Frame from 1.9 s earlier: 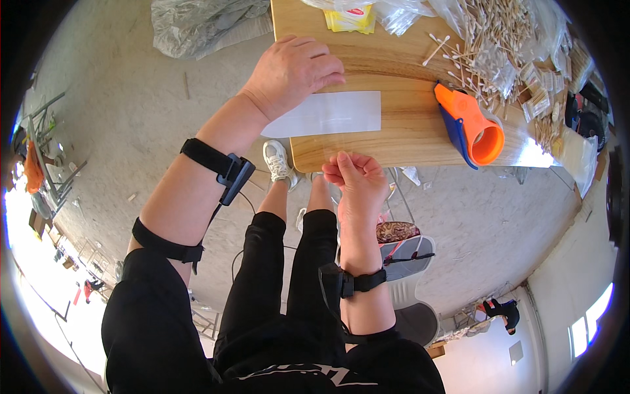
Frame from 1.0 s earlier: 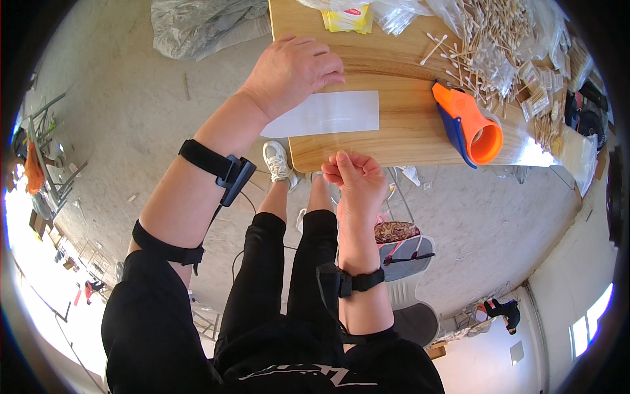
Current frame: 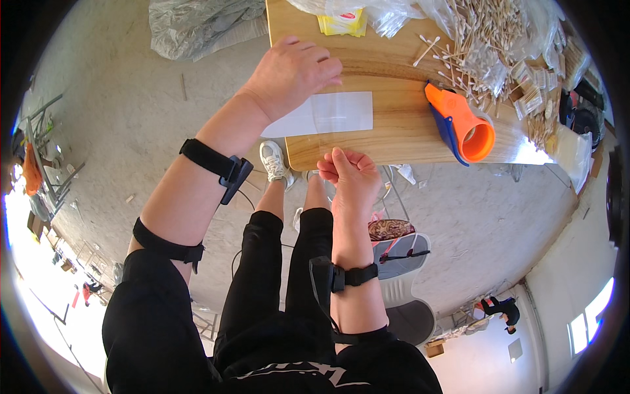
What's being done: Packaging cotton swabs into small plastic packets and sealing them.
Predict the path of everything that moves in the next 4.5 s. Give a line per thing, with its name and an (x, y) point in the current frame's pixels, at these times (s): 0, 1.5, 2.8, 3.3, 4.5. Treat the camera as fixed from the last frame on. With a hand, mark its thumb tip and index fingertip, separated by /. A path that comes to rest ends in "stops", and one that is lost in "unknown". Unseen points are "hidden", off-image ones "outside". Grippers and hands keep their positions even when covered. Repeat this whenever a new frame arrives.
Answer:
left hand: (335, 82)/(326, 74) (336, 83)/(326, 74) (337, 82)/(327, 73) (326, 81)/(328, 75) (321, 125)/(331, 93)
right hand: (338, 149)/(339, 153) (337, 146)/(338, 155) (309, 168)/(326, 117) unknown

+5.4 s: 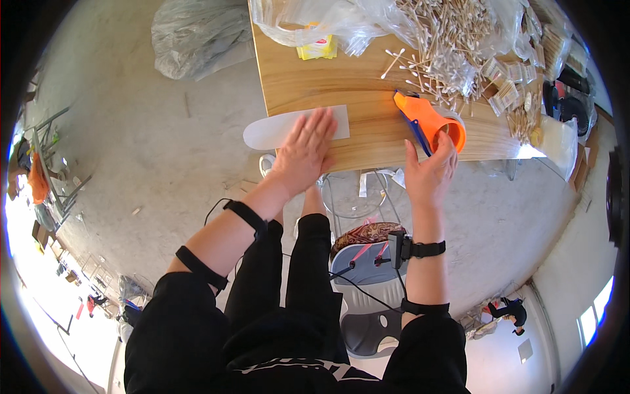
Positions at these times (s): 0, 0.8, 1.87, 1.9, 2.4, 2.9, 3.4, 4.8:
orange and blue tape dispenser: (430, 124) (396, 217) (355, 233) (355, 232) (345, 238) (361, 242) (363, 244) (456, 136)
strip of clear tape: hidden hidden hidden hidden (305, 171) (310, 162) (309, 154) (352, 195)
left hand: (333, 156)/(332, 117) (357, 220)/(365, 196) (332, 193)/(329, 189) (331, 191)/(327, 188) (295, 148)/(287, 147) (284, 120)/(274, 118) (281, 105)/(271, 102) (333, 201)/(340, 195)
right hand: (411, 142)/(438, 130) (386, 235)/(407, 220) (361, 263)/(382, 245) (360, 264)/(380, 244) (357, 274)/(374, 252) (372, 273)/(383, 258) (373, 269)/(384, 260) (357, 200)/(358, 180)

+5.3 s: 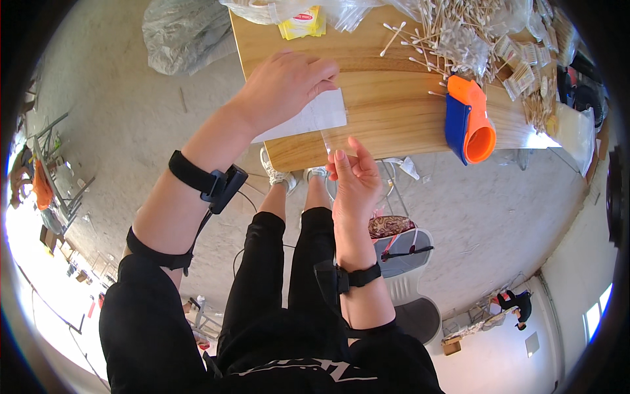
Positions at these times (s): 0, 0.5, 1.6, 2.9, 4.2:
strip of clear tape: (330, 123) (329, 118) (328, 116) (328, 114) (331, 102)
right hand: (341, 151)/(347, 143) (334, 147)/(353, 148) (333, 144)/(355, 147) (333, 142)/(358, 143) (314, 156)/(334, 111)

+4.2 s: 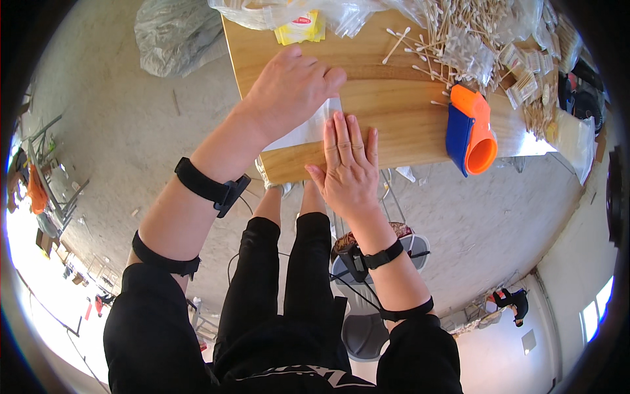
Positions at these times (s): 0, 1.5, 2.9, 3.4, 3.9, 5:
orange and blue tape dispenser: (471, 132) (471, 132) (471, 132) (471, 132) (473, 136) (559, 192)
left hand: (331, 93)/(323, 84) (240, 130)/(240, 130) (330, 131)/(328, 84) (245, 145)/(226, 120) (214, 198)/(213, 180) (176, 146)/(148, 105)
right hand: (309, 165)/(331, 120) (292, 140)/(310, 85) (364, 212)/(368, 192) (428, 189)/(448, 177) (448, 152)/(458, 157) (542, 191)/(538, 198)

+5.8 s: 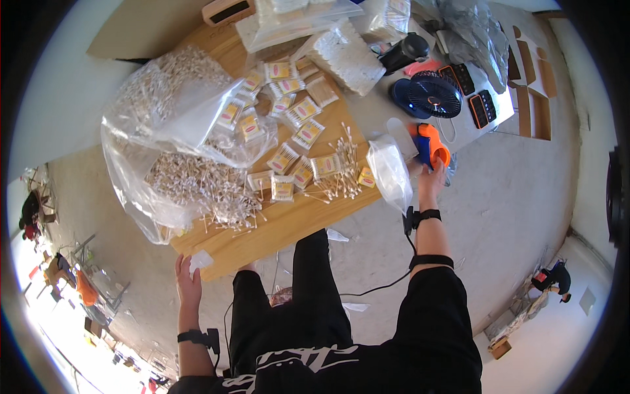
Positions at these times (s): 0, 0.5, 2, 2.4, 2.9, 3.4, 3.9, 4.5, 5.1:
left hand: (195, 271)/(189, 257) (201, 329)/(202, 324) (173, 371)/(171, 363) (131, 341)/(138, 347) unknown
right hand: (424, 165)/(434, 158) (332, 299)/(332, 293) (187, 392)/(189, 385) outside outside outside (415, 392)/(409, 390) (436, 343)/(427, 343) (394, 320)/(388, 315)

